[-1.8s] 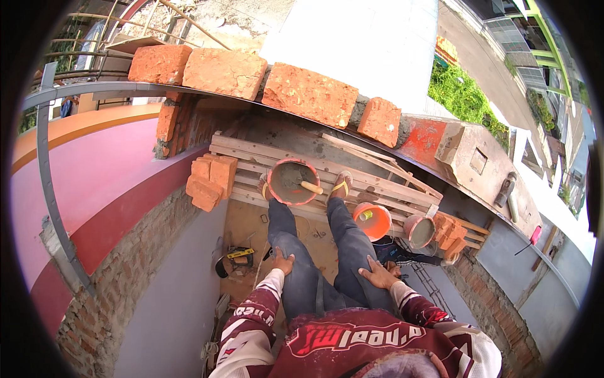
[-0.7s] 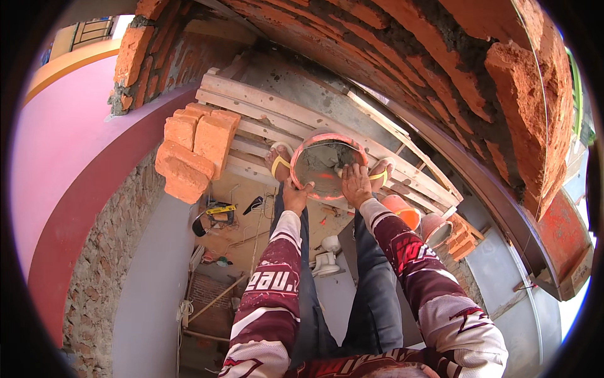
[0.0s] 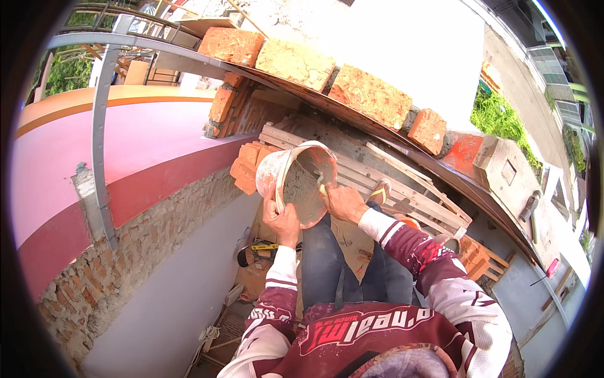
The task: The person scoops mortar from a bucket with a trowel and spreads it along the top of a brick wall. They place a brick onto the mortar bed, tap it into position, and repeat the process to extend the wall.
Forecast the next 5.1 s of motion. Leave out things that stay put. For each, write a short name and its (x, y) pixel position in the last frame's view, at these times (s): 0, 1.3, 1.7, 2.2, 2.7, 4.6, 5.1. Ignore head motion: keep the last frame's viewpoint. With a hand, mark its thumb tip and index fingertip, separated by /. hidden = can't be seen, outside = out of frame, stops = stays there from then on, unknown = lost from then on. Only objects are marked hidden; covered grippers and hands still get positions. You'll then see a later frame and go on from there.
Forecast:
orange mortar bucket: (299, 183) (415, 299) (416, 296) (406, 297) (370, 255) (393, 271) (304, 210)
wooden-handled trowel: (319, 181) (387, 251) (425, 227) (418, 244) (366, 244) (373, 251) (407, 228)
left hand: (286, 207)/(282, 212) (321, 258)/(328, 236) (323, 263)/(313, 236) (318, 265)/(314, 246) (287, 220)/(292, 202) (326, 218)/(317, 229) (251, 191)/(247, 193)
right hand: (330, 199)/(332, 186) (405, 264)/(399, 248) (443, 251)/(447, 227) (436, 265)/(437, 242) (384, 264)/(382, 245) (388, 264)/(392, 254) (412, 242)/(403, 246)

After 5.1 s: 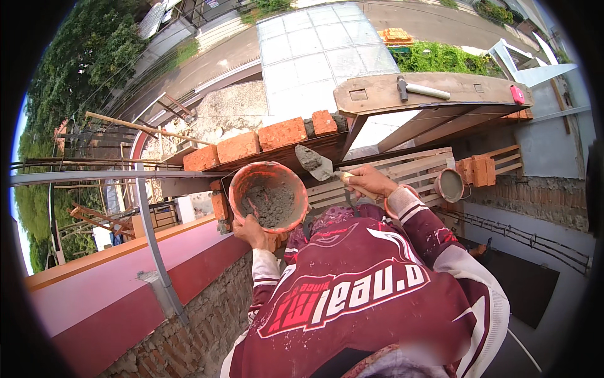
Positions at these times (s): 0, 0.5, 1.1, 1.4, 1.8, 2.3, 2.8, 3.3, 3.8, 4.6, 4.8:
orange mortar bucket: (268, 198) (252, 224) (253, 223) (259, 202) (265, 190) (270, 183) (265, 184) (272, 190) (255, 233) (234, 246) (232, 246)
wooden-handled trowel: (331, 173) (341, 142) (326, 130) (288, 185) (277, 202) (294, 194) (299, 159) (291, 207) (290, 158) (269, 153) (262, 152)
left hand: (249, 216)/(247, 216) (241, 247)/(237, 251) (243, 245)/(240, 249) (246, 220)/(239, 211) (241, 210)/(239, 212) (250, 200)/(249, 207) (249, 199)/(248, 206) (252, 210)/(251, 214) (249, 256)/(247, 258) (230, 267)/(226, 271) (225, 268)/(221, 272)
right hand: (345, 179)/(347, 186) (347, 152)/(351, 157) (328, 141)/(334, 139) (306, 191)/(309, 187) (294, 203)/(292, 200) (302, 193)/(313, 194) (322, 171)/(322, 164) (308, 205)/(308, 206) (301, 163)/(304, 164) (264, 169)/(274, 163) (256, 172)/(265, 159)

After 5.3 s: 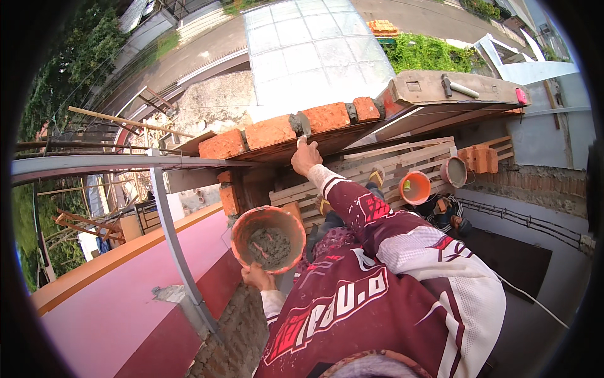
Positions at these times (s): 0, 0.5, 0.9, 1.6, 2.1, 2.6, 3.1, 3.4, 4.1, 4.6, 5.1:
orange mortar bucket: (268, 240) (267, 233) (267, 240) (268, 239) (267, 237) (268, 223) (302, 183) (317, 178) (341, 168) (355, 158) (359, 165)
wooden-handled trowel: (306, 131) (306, 131) (304, 139) (303, 137) (309, 139) (309, 145) (325, 188) (337, 177) (365, 158) (365, 139) (363, 176)
left hand: (257, 264)/(252, 267) (256, 259)/(249, 260) (256, 265)/(250, 267) (255, 263)/(249, 267) (254, 262)/(248, 267) (250, 246)/(244, 247) (272, 194)/(267, 196) (287, 188)/(282, 190) (314, 185)/(312, 190) (326, 176)/(323, 165) (338, 181)/(340, 183)
right hand: (297, 156)/(307, 138) (299, 155)/(307, 139) (306, 158)/(314, 145) (304, 156)/(310, 142) (312, 151)/(315, 147) (320, 167)/(320, 157) (336, 207)/(337, 196) (346, 199)/(349, 190) (379, 177)/(378, 163) (375, 161)/(376, 154) (379, 185)/(375, 177)

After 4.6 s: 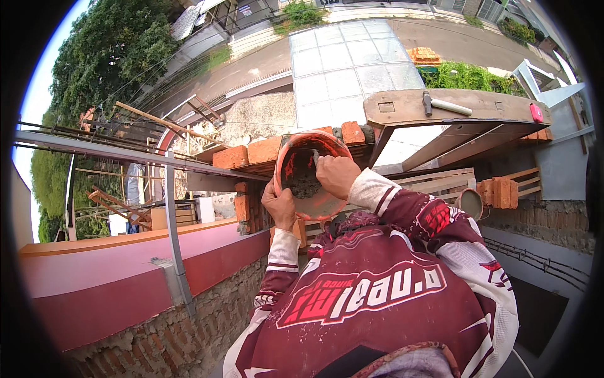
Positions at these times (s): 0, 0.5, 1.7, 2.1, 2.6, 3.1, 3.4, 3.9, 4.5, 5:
orange mortar bucket: (312, 176) (305, 181) (302, 176) (295, 176) (299, 177) (295, 179) (295, 181) (282, 186) (266, 205) (259, 254)
wooden-handled trowel: (315, 158) (323, 193) (337, 158) (317, 179) (310, 191) (323, 190) (315, 183) (319, 188) (277, 206) (256, 161)
left hand: (283, 189)/(281, 179) (285, 192)/(285, 194) (285, 187)/(278, 196) (274, 191)/(273, 190) (273, 194)/(270, 198) (277, 194)/(273, 201) (271, 201)/(269, 199) (267, 201)/(265, 206) (256, 225)/(252, 230) (255, 273)/(252, 277)
right hand: (324, 178)/(328, 172) (335, 203)/(336, 196) (344, 177)/(348, 171) (338, 192)/(333, 180) (330, 197)/(327, 193) (334, 191)/(340, 190) (336, 193)/(330, 183) (329, 191)/(337, 189) (291, 206)/(296, 212) (260, 165)/(268, 169)

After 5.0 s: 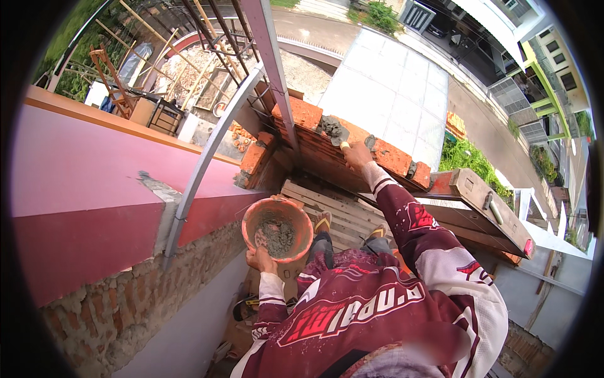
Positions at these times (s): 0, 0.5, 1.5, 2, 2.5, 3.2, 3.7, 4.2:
orange mortar bucket: (277, 230) (279, 235) (277, 237) (275, 241) (271, 243) (281, 216) (343, 179) (378, 183)
wooden-handled trowel: (341, 140) (335, 131) (346, 146) (321, 139) (309, 131) (329, 155) (352, 187) (393, 179)
left hand: (263, 248)/(257, 251) (264, 253)/(259, 256) (261, 255)/(256, 256) (260, 263)/(253, 264) (258, 265)/(250, 265) (263, 231)/(257, 233) (315, 185)/(315, 167) (347, 182)/(351, 166)
right hand: (344, 148)/(346, 157) (331, 145)/(337, 144) (343, 156)/(349, 156) (312, 151)/(323, 149) (299, 149)/(310, 143) (332, 180)/(337, 169) (355, 209)/(357, 193) (387, 209)/(390, 190)

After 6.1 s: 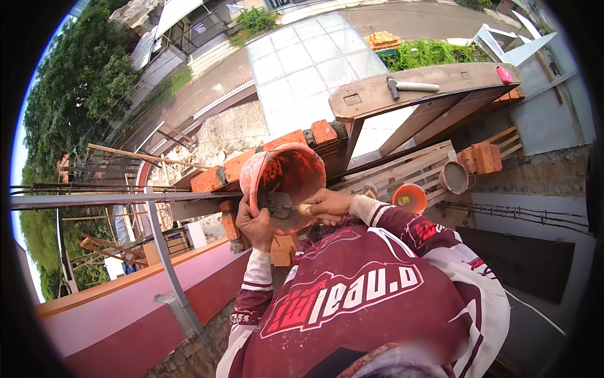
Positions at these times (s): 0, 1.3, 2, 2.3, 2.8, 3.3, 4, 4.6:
wooden-handled trowel: (293, 208) (300, 177) (290, 197) (303, 168) (300, 181) (315, 188) (332, 170) (307, 203)
left hand: (261, 207)/(255, 215) (257, 209)/(256, 211) (255, 214)/(253, 216) (262, 204)/(260, 201) (262, 207)/(256, 195) (273, 201)/(269, 193) (271, 198)/(271, 200) (272, 205)/(270, 201)
right hand: (310, 208)/(307, 212) (324, 190)/(319, 180) (309, 201)/(301, 194) (324, 181)/(316, 169) (323, 192)/(316, 186) (325, 187)/(331, 185) (344, 182)/(352, 178) (316, 202)/(318, 204)

